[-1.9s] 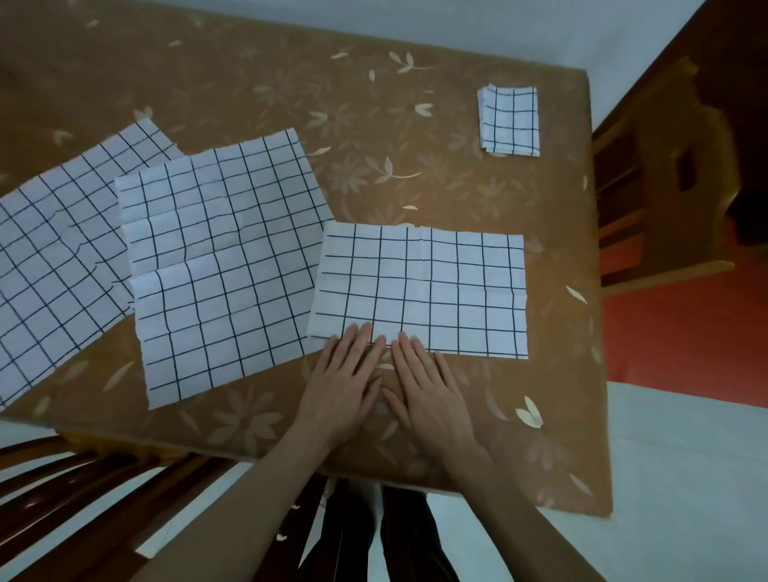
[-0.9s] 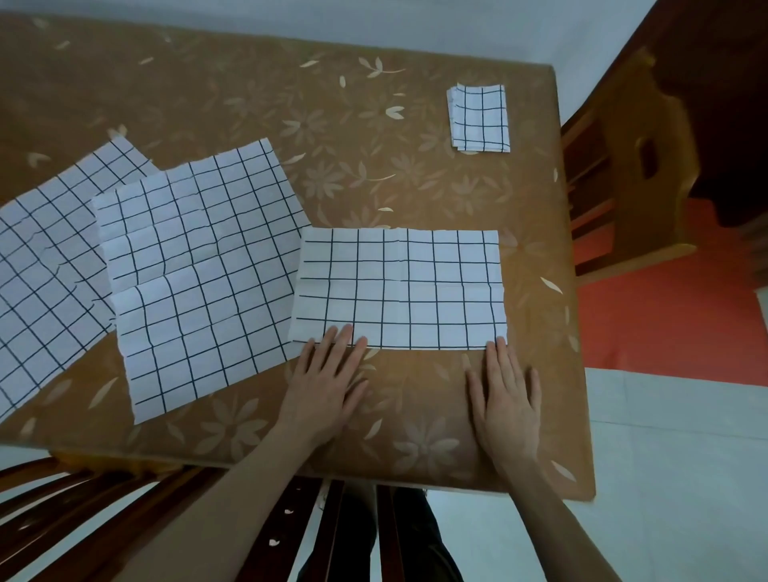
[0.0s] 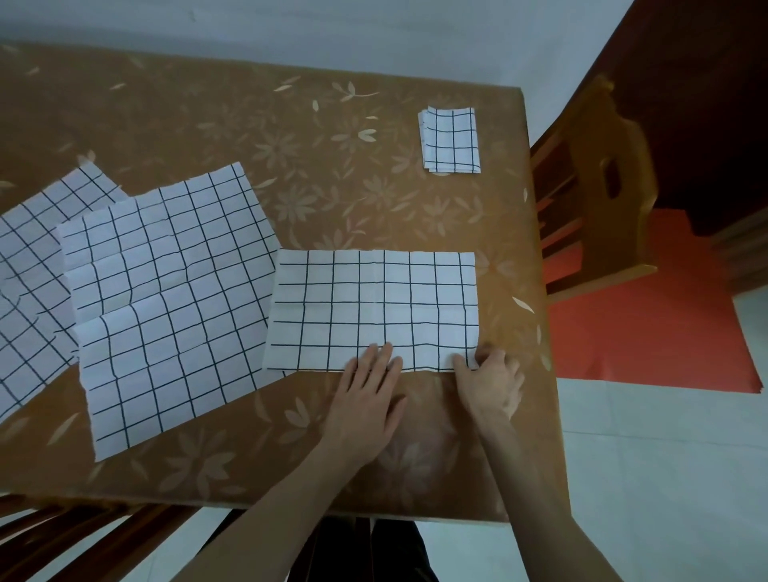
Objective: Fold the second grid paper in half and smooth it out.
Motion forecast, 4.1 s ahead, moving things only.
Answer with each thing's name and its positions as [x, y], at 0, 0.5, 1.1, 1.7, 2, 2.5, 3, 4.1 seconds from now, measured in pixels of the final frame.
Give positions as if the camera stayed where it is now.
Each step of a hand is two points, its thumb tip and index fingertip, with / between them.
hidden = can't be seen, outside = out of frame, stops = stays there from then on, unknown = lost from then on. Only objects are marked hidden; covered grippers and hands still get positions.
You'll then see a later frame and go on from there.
white grid-patterned paper: [374, 310] [367, 307] [319, 294] [311, 306] [320, 309] stops
left hand: [403, 395]/[396, 360] [380, 389]/[370, 361] [281, 377]/[271, 348] [273, 372]/[270, 339] [342, 407]/[344, 362] [363, 385]/[360, 350] [374, 393]/[364, 344] [377, 395]/[363, 344]
right hand: [458, 356]/[485, 358] [451, 332]/[440, 339] [290, 327]/[288, 327] [347, 327]/[343, 309] [367, 350]/[359, 330] [375, 339]/[366, 309] [372, 353]/[357, 315] [373, 279]/[371, 251]

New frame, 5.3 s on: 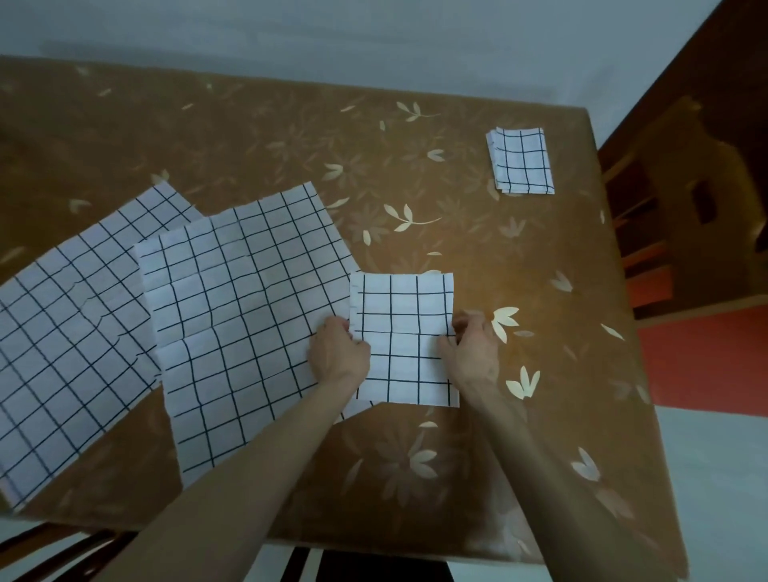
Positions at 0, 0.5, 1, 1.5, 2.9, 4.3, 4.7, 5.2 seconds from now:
white grid-patterned paper: [404, 337] [398, 342] [400, 350] [407, 345] [405, 371] [404, 372] [412, 372] [486, 376]
left hand: [357, 342]/[347, 328] [349, 337]/[335, 310] [341, 336]/[353, 322] [348, 363]/[352, 354] [405, 447]/[393, 401] [380, 395]/[343, 382] [365, 374]/[368, 376] [437, 381]/[438, 368]
right hand: [444, 339]/[455, 326] [443, 334]/[459, 324] [443, 343]/[449, 320] [469, 377]/[462, 361] [444, 437]/[456, 395] [444, 388]/[485, 363] [461, 379]/[457, 377] [552, 378]/[546, 378]

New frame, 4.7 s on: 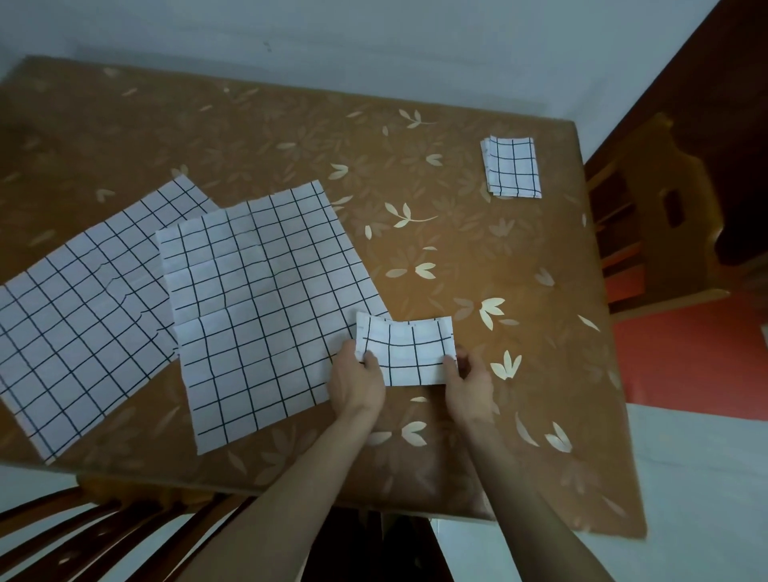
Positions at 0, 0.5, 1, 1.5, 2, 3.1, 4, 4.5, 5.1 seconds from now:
white grid-patterned paper: [406, 350] [467, 347] [686, 365] [759, 305] [691, 202] [577, 177] [523, 239] [519, 242] [516, 246]
left hand: [364, 350]/[366, 352] [427, 351]/[427, 338] [625, 372]/[657, 378] [699, 310]/[714, 309] [646, 219]/[649, 212] [587, 210]/[590, 199] [532, 272]/[526, 270] [526, 271]/[512, 272] [579, 232]/[553, 245]
right hand: [449, 358]/[446, 356] [526, 351]/[521, 352] [755, 352]/[745, 349] outside [753, 177]/[738, 179] [580, 139]/[578, 141] [520, 199]/[513, 201] [517, 205]/[513, 204] [581, 180]/[546, 177]

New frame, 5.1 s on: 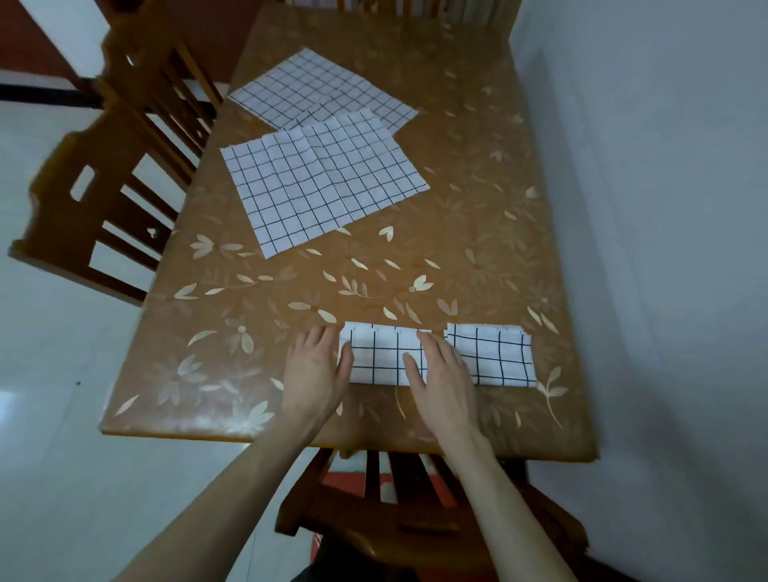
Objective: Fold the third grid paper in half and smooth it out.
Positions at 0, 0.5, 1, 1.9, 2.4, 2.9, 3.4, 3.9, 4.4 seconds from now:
left hand: [344, 346]/[339, 332] [242, 346]/[229, 316] outside outside outside outside outside [189, 27]/[220, 34] [285, 131]/[302, 128]
right hand: [409, 354]/[421, 332] [308, 344]/[329, 300] [49, 328]/[104, 281] outside outside outside [82, 2]/[125, 12] [201, 72]/[236, 88] [294, 157]/[318, 164]

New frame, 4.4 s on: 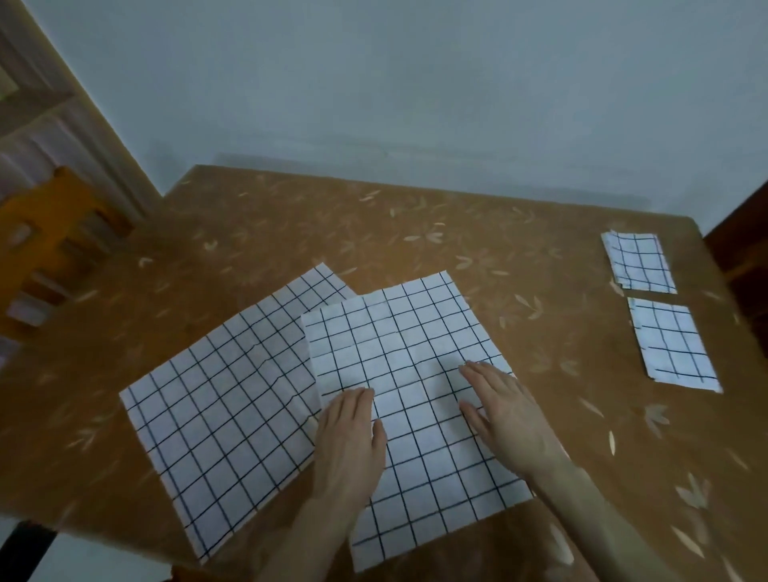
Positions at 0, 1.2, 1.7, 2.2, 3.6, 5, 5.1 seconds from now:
white grid-patterned paper: [414, 402] [427, 410] [445, 334] [434, 406] [434, 408] [444, 412] [446, 411]
left hand: [378, 422]/[371, 394] [358, 388]/[368, 371] [336, 379]/[360, 347] [355, 497]/[373, 468] [406, 529]/[399, 472] [476, 538]/[459, 488] [475, 539]/[459, 490]
right hand: [462, 399]/[463, 369] [486, 371]/[481, 364] [527, 363]/[516, 344] [512, 489]/[498, 468] [516, 523]/[524, 481] [554, 470]/[563, 473] [553, 465]/[563, 470]

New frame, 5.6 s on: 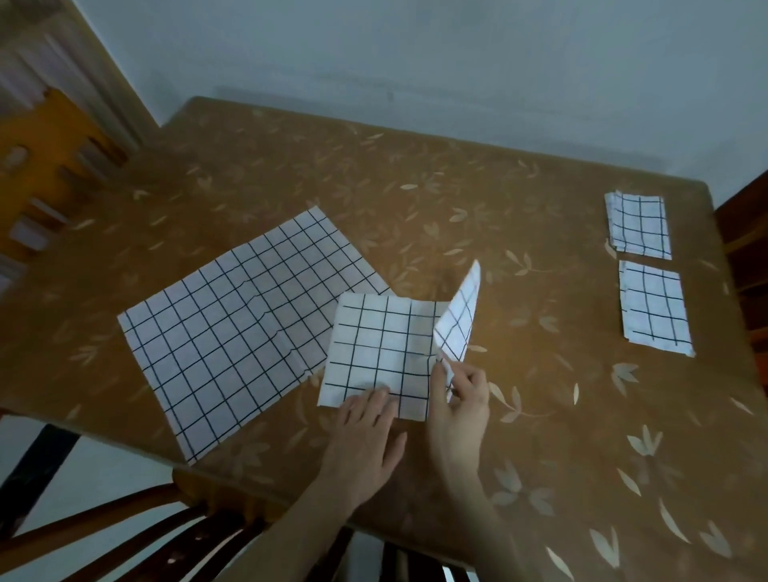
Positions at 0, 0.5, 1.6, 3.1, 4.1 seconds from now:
white grid-patterned paper: [402, 350] [373, 349] [372, 350] [396, 369] [395, 372]
left hand: [404, 433]/[395, 406] [343, 409]/[345, 382] [417, 445]/[414, 405] [392, 464]/[381, 422] [389, 466]/[378, 425]
right hand: [441, 364]/[431, 358] [345, 382]/[345, 367] [417, 319]/[406, 300] [431, 444]/[429, 399] [451, 421]/[471, 393]

